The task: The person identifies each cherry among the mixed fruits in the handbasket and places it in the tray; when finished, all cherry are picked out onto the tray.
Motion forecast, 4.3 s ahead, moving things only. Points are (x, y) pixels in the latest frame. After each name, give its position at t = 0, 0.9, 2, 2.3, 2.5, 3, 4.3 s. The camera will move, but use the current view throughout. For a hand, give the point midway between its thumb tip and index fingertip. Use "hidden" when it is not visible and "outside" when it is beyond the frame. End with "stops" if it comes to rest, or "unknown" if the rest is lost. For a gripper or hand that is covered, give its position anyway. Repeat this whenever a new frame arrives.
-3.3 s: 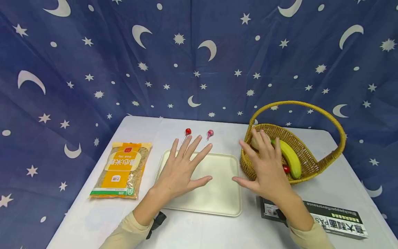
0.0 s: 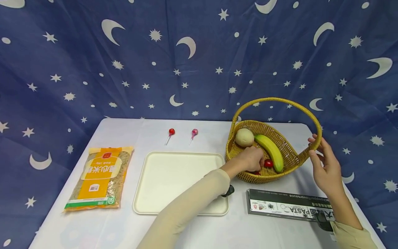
dark red cherry: hidden (260, 160) (253, 154) (245, 153) (239, 151) (217, 150) (170, 156)
left hand: (259, 168) (262, 163) (256, 155) (247, 154) (242, 152) (222, 151) (174, 156)

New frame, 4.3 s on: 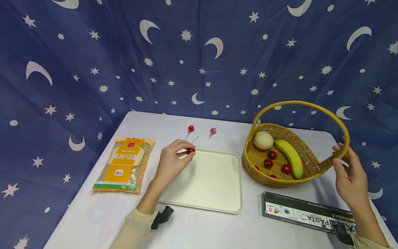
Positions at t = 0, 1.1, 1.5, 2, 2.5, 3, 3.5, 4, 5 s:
dark red cherry: (191, 151) (176, 158) (175, 159) (181, 162) stops
left hand: (195, 151) (180, 158) (179, 159) (181, 157) (189, 153) (204, 150) (227, 150) (249, 154) (271, 167)

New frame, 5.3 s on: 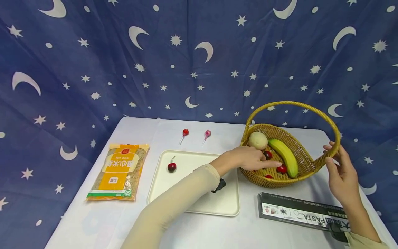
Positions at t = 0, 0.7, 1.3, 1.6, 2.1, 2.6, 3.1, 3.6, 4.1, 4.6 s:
bright red cherry: hidden hidden hidden (265, 160) (263, 160) (255, 159) (249, 163) (239, 161) (224, 160) (207, 158)
left hand: (267, 169) (276, 170) (268, 169) (269, 166) (267, 165) (261, 163) (256, 165) (245, 162) (230, 160) (213, 158)

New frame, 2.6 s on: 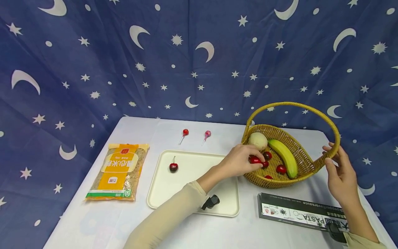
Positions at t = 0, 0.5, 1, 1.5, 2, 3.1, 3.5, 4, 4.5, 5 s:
bright red cherry: (255, 160) (250, 163) (239, 162) (224, 160) (207, 159) (191, 161) (191, 162) (191, 164) stops
left hand: (262, 164) (256, 165) (245, 162) (230, 160) (213, 158) (198, 162) (197, 164) (196, 167) (196, 167) (197, 163)

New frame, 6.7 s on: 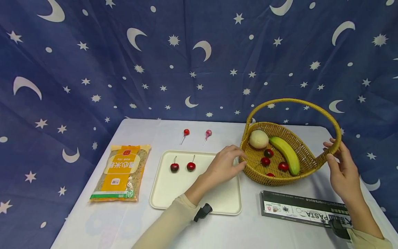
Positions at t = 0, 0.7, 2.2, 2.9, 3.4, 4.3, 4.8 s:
deep red cherry: (271, 175) (271, 175) hidden hidden (276, 160) (271, 161) (264, 162)
left hand: (245, 160) (262, 164) (282, 169) (290, 169) (281, 168) (279, 165) (270, 166)

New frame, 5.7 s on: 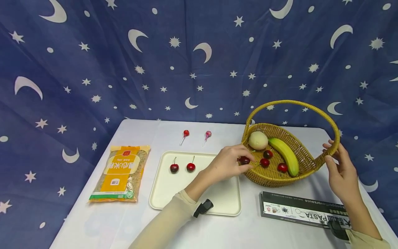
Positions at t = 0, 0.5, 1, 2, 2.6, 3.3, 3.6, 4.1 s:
deep red cherry: (244, 160) (232, 158) (224, 157) (216, 162) (217, 164) (219, 166) (220, 166) hidden
left hand: (252, 164) (240, 161) (231, 159) (222, 164) (221, 166) (223, 168) (224, 166) (232, 160)

